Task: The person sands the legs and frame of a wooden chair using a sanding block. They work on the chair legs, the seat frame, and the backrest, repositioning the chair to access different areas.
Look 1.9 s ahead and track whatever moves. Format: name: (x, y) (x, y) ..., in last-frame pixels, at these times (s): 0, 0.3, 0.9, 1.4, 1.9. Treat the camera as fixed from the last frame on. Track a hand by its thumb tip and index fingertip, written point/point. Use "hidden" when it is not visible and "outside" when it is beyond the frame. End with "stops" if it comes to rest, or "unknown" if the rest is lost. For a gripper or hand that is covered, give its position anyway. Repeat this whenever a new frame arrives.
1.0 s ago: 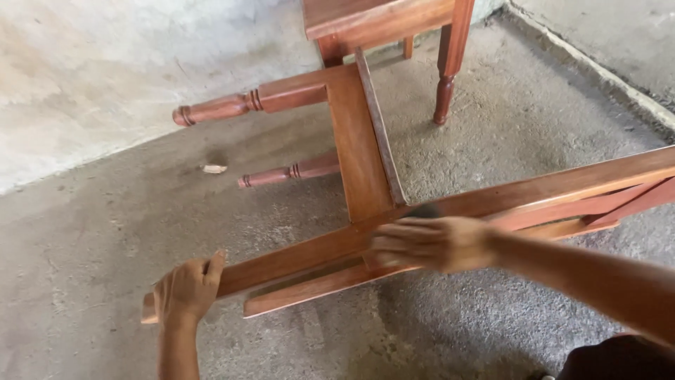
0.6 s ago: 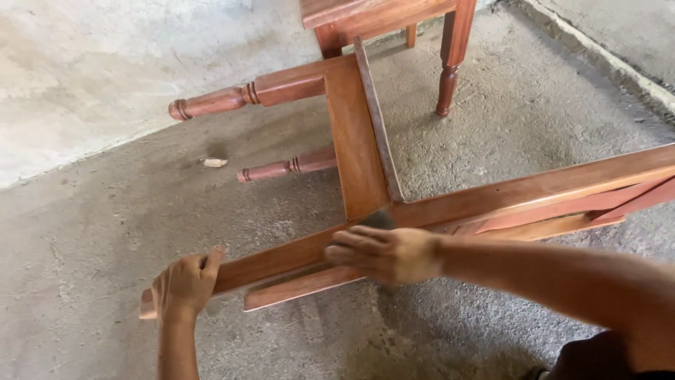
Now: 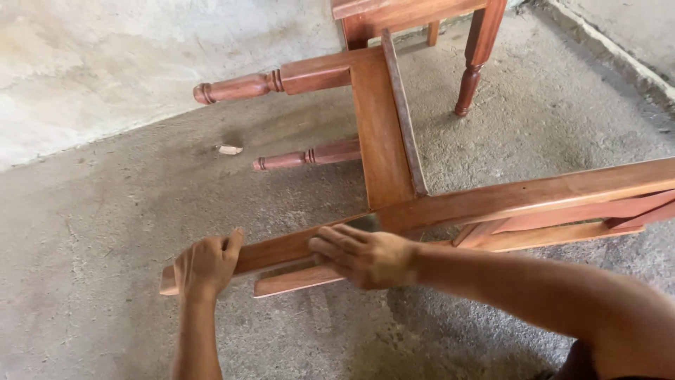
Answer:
dark gray sanding block: (356, 228) (432, 219) (477, 205) (386, 129) (391, 142)
left hand: (238, 234)/(230, 265) (239, 233)/(235, 256) (241, 229)/(235, 252) (242, 232)/(237, 257) (242, 230)/(236, 262)
right hand: (338, 258)/(315, 258) (420, 242)/(397, 238) (468, 228)/(447, 216) (383, 132)/(369, 123) (385, 149)/(375, 146)

